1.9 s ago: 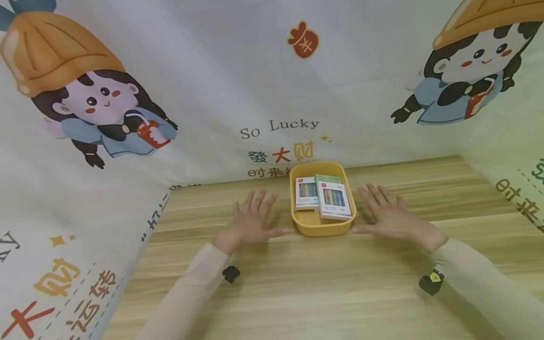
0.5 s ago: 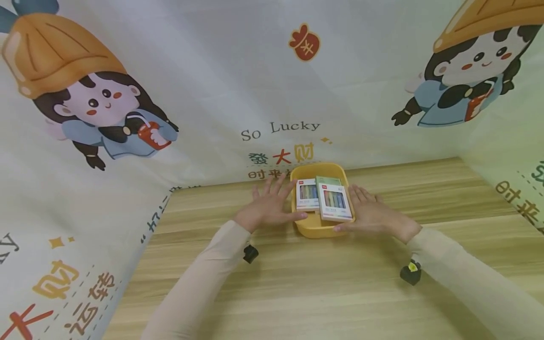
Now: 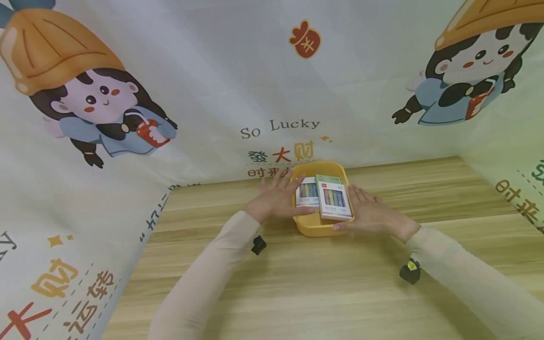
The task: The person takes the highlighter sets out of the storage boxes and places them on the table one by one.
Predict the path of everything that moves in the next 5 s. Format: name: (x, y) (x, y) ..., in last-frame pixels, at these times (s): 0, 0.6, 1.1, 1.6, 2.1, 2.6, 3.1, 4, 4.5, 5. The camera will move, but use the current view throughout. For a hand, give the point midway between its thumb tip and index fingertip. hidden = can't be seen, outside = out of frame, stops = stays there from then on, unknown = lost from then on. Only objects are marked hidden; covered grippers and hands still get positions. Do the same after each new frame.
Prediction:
left hand: (300, 189) (315, 188) unknown

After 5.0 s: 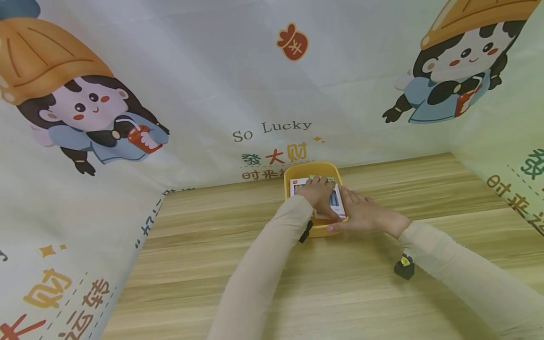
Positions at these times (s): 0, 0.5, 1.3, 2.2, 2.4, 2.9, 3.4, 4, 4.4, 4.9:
white highlighter set box: (328, 200) (326, 196) (316, 192) (304, 190) (303, 190) (298, 192) (296, 194) (296, 198) (296, 203) (294, 207)
left hand: (327, 198) (323, 194) (313, 191) (303, 187) (302, 188) (297, 190) (295, 193) (295, 196) (296, 201) (295, 204)

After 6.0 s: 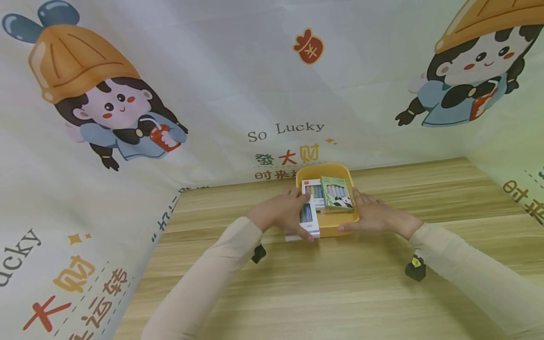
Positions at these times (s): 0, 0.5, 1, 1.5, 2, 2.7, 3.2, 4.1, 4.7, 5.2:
white highlighter set box: (301, 217) (300, 222) (299, 227) (299, 229) (302, 238) (302, 244) (303, 248) (305, 255) (307, 259) (309, 266)
left hand: (303, 211) (301, 216) (301, 221) (300, 224) (303, 232) unknown

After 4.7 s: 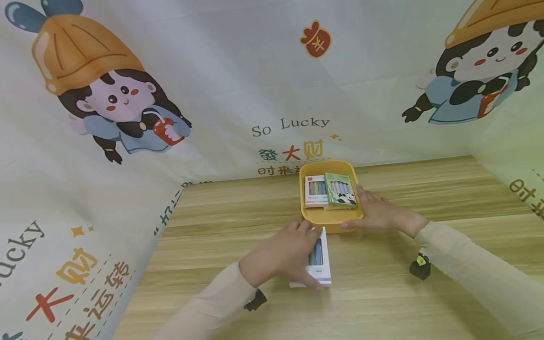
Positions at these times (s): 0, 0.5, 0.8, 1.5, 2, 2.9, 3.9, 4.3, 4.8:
white highlighter set box: (310, 256) (312, 262) (314, 265) (319, 270) (321, 272) (328, 276) (333, 277) stops
left hand: (312, 249) (314, 256) (315, 258) (319, 265) (322, 266) (328, 269) unknown

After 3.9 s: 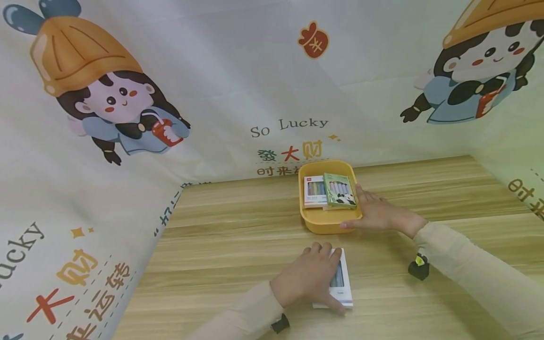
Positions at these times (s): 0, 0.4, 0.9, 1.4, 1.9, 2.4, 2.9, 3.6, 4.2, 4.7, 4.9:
white highlighter set box: (332, 278) (334, 278) (336, 278) (339, 280) (342, 280) (344, 281) stops

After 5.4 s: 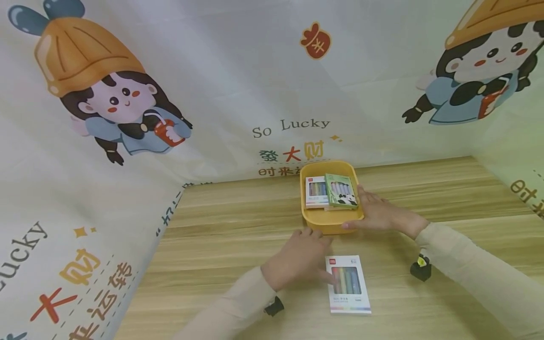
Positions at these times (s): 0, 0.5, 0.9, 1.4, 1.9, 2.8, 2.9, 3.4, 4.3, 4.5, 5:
left hand: (324, 252) (320, 240) (320, 234) (321, 223) (322, 214) (322, 205) (323, 204) (324, 199) (326, 194) stops

